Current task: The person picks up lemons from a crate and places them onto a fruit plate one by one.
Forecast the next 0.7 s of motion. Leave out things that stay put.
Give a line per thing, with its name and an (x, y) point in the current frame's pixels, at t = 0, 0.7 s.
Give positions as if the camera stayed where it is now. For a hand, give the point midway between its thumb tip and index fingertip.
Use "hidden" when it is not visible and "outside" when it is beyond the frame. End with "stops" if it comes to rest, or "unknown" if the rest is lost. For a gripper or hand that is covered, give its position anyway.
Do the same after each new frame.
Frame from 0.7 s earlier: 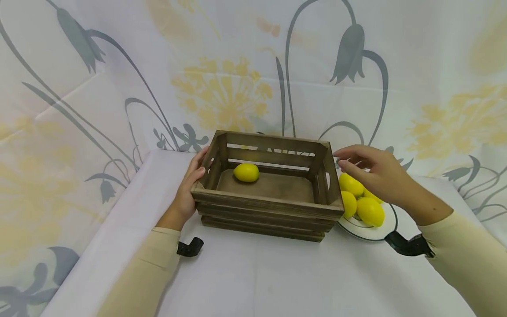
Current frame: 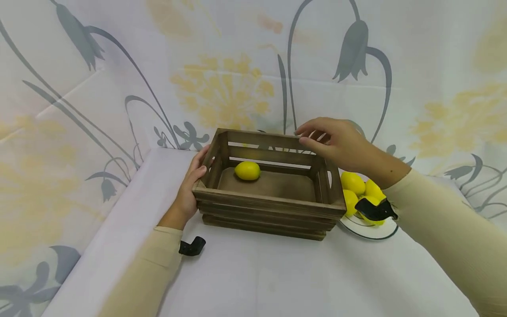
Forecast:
right hand: (300, 139) (264, 129)

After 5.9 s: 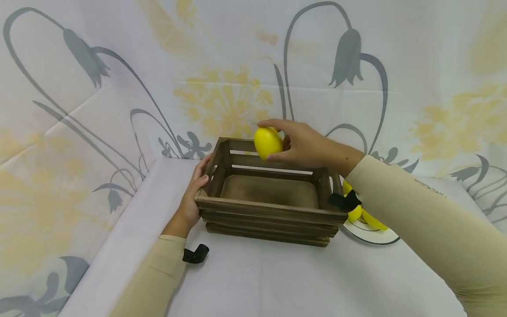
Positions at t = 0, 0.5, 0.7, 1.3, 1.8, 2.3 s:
yellow lemon: (268, 143) (294, 139) (309, 144) (352, 163) (396, 190) (407, 207)
right hand: (265, 142) (292, 139) (306, 144) (351, 164) (393, 186) (402, 198)

